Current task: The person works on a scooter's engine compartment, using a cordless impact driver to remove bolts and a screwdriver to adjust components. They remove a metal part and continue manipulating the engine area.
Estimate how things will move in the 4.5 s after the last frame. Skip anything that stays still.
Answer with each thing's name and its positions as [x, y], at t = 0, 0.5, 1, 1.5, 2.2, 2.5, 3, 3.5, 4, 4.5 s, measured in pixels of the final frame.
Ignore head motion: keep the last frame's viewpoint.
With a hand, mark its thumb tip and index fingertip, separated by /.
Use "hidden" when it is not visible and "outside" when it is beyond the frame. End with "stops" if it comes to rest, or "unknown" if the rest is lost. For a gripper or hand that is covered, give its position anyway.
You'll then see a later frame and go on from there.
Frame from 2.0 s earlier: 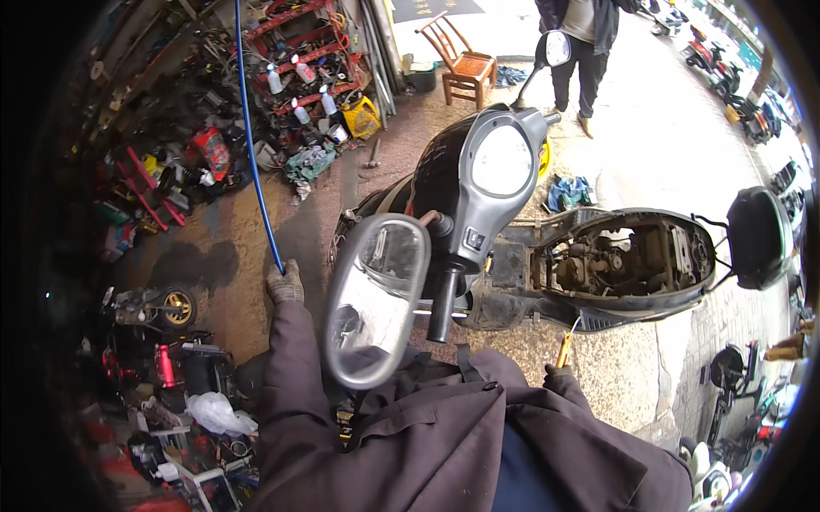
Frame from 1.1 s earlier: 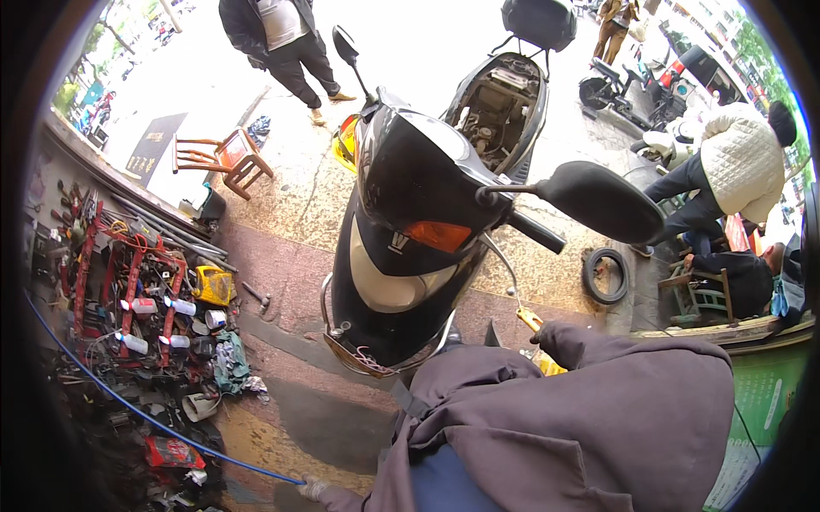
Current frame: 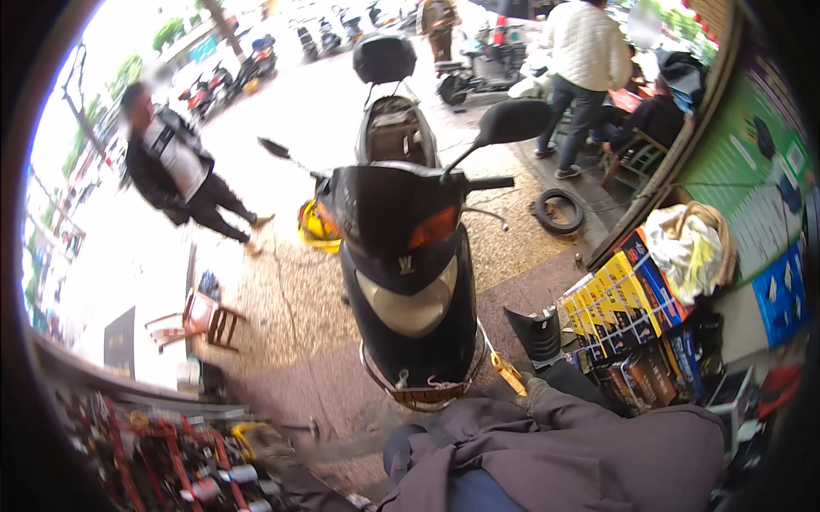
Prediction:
yellow air blow gun: [507, 372] [435, 437] [377, 509] outside outside outside [174, 442] [139, 423] [158, 427] [156, 437]
left hand: [266, 425]/[261, 426] [451, 411]/[455, 408] [396, 500]/[402, 499] outside outside outside outside [281, 506]/[289, 504] [297, 504]/[305, 499] [304, 487]/[309, 480]
right hand: [508, 400]/[513, 377] [418, 450]/[438, 436] outside outside outside outside [175, 437]/[179, 435] [135, 416]/[139, 413] [161, 427]/[163, 423] [163, 434]/[168, 432]

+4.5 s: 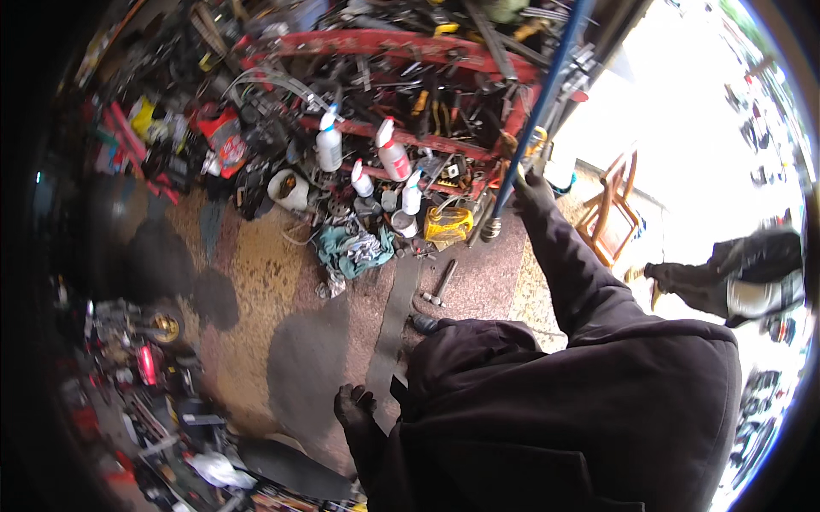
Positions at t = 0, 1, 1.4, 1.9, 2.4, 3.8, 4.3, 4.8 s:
left hand: [342, 386]/[350, 386] [525, 478]/[524, 471] [585, 430]/[583, 426] [618, 422]/[618, 420] [593, 449]/[593, 445] [603, 448]/[602, 445] [608, 463]/[607, 459] [593, 471]/[593, 469]
right hand: [512, 173]/[510, 180] [477, 481]/[471, 479] outside outside outside [554, 462]/[553, 461] [585, 449]/[585, 446] [569, 442]/[565, 440]

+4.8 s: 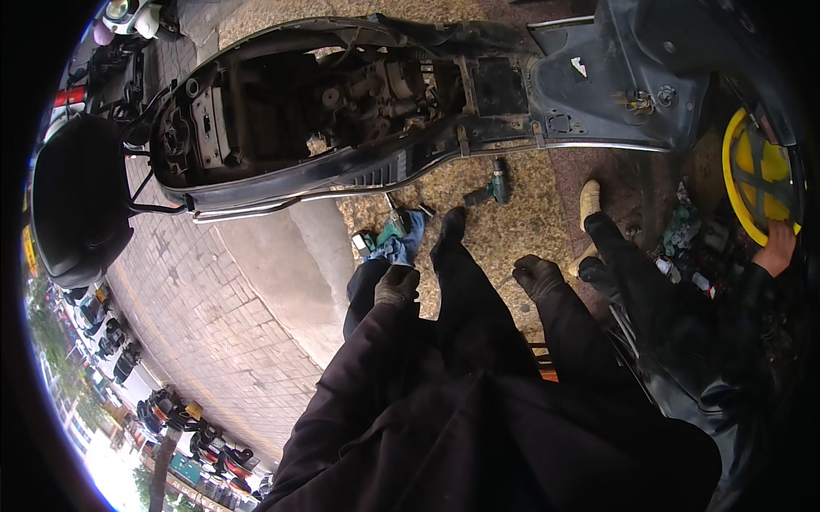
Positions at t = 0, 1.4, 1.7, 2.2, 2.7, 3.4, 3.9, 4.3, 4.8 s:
green cordless impact driver with extension bar: [391, 233] [391, 233] [392, 230] [386, 232] [410, 256] [469, 308] [497, 314] [475, 333] [470, 288]
small steel socket: hidden [425, 176] [425, 176] [426, 170] [416, 190] [415, 199] [329, 229] [324, 198] [353, 146]
left hand: [417, 273]/[414, 272] [357, 250]/[356, 250] [371, 234]/[371, 230] [424, 172]/[423, 162] [414, 178]/[412, 179] [426, 194]/[438, 196] [356, 218]/[349, 216] [335, 182]/[341, 176] [369, 145]/[370, 143]
right hand: [512, 269]/[511, 264] [379, 256]/[380, 259] [379, 238]/[387, 241] [372, 229]/[376, 233] [392, 260]/[395, 256] [445, 311]/[450, 300] [457, 334]/[465, 314] [442, 339]/[451, 325] [433, 288]/[443, 271]

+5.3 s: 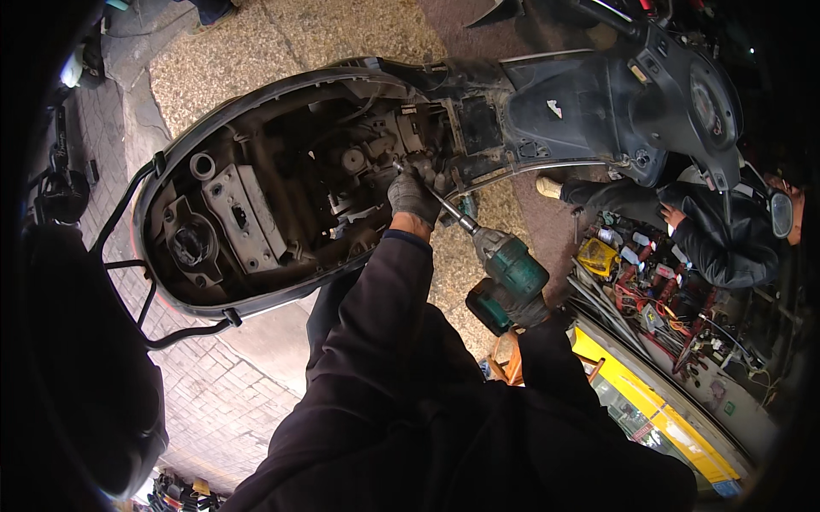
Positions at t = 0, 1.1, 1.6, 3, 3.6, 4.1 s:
green cordless impact driver with extension bar: [510, 269] [416, 224] [412, 226] [551, 197] [540, 208] [480, 173]
small steel socket: [398, 166] hidden hidden [505, 133] [450, 140] hidden
left hand: [405, 166]/[415, 164] [383, 158]/[395, 158] [384, 162]/[393, 159] [512, 136]/[514, 136] [465, 146]/[465, 146] [399, 138]/[407, 135]
right hand: [484, 284]/[484, 258] [417, 229]/[428, 212] [398, 218]/[416, 201] [535, 202]/[541, 184] [524, 226]/[523, 208] [466, 160]/[452, 160]

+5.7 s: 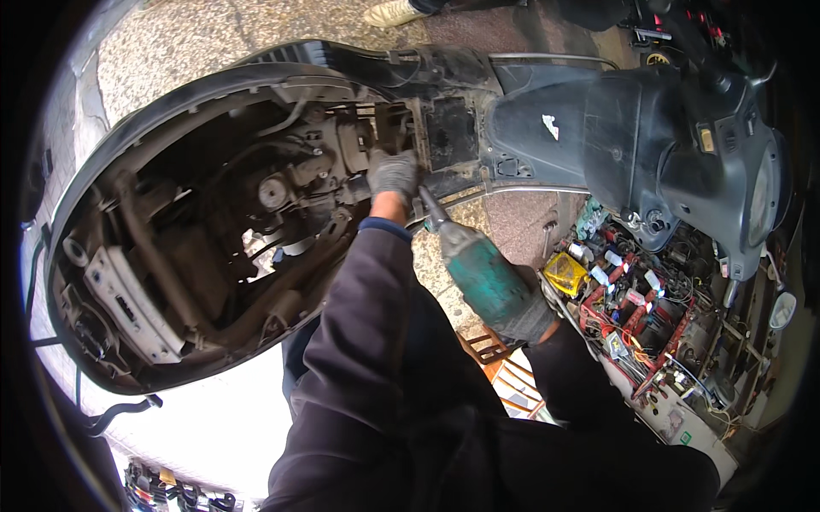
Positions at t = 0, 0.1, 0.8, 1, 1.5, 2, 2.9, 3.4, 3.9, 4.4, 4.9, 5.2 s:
green cordless impact driver with extension bar: [484, 275] [512, 274] [536, 231] [532, 241] [513, 239] [511, 233] [506, 233] [502, 212] [493, 191] [446, 118] stops
small steel socket: hidden hidden hidden [463, 150] [404, 175] [402, 178] [387, 182] [390, 157] [359, 157] [379, 170] [400, 172] [398, 150]
left hand: [397, 155]/[389, 148] [446, 158]/[432, 156] [498, 147]/[485, 144] [470, 154]/[465, 155] [428, 178]/[424, 179] [430, 181]/[427, 183] [414, 183]/[411, 187] [418, 161]/[411, 163] [386, 153]/[381, 153] [392, 169]/[391, 163] [407, 174]/[403, 171] [407, 144]/[409, 153]
right hand: [504, 256]/[474, 253] [490, 292]/[483, 267] [511, 243]/[518, 225] [506, 259]/[510, 239] [496, 259]/[489, 241] [495, 253]/[486, 245] [489, 254]/[480, 247] [493, 233]/[479, 227] [489, 211]/[472, 206] [439, 139]/[432, 136] [435, 133]/[430, 127] [432, 140]/[430, 134]

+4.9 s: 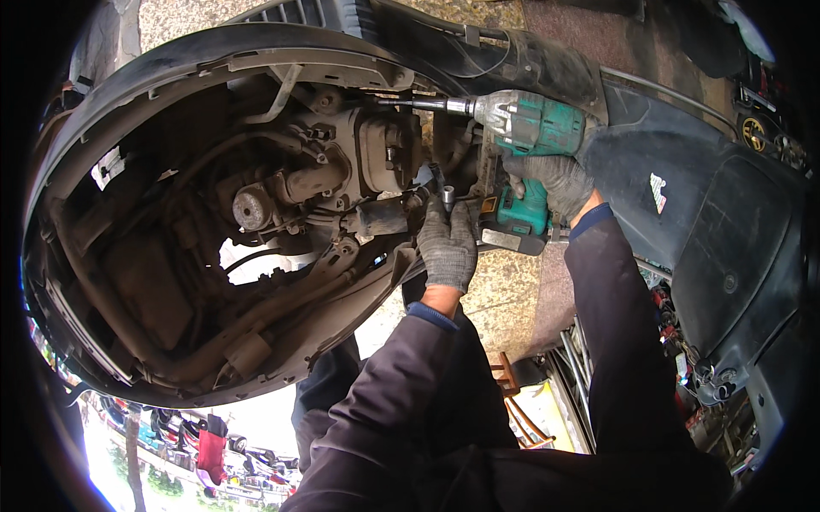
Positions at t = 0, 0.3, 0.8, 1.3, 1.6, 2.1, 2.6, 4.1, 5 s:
green cordless impact driver with extension bar: [530, 131] [532, 139] [526, 132] [525, 136] [525, 134] [521, 137] [521, 137] [524, 141] [583, 280]
small steel socket: [447, 197] [447, 174] hidden hidden hidden hidden hidden hidden hidden
left hand: [455, 203]/[451, 196] [462, 170]/[462, 181] [432, 159]/[443, 153] [420, 116]/[397, 106] [413, 120]/[394, 115] [405, 109]/[388, 107] [382, 117]/[383, 103] [390, 118]/[387, 112] [568, 175]/[562, 172]
right hand: [507, 164]/[503, 151] [499, 174]/[500, 162] [507, 166]/[501, 155] [508, 169]/[500, 161] [512, 169]/[500, 158] [508, 170]/[498, 160] [508, 169]/[496, 161] [513, 174]/[499, 165] [573, 291]/[560, 279]

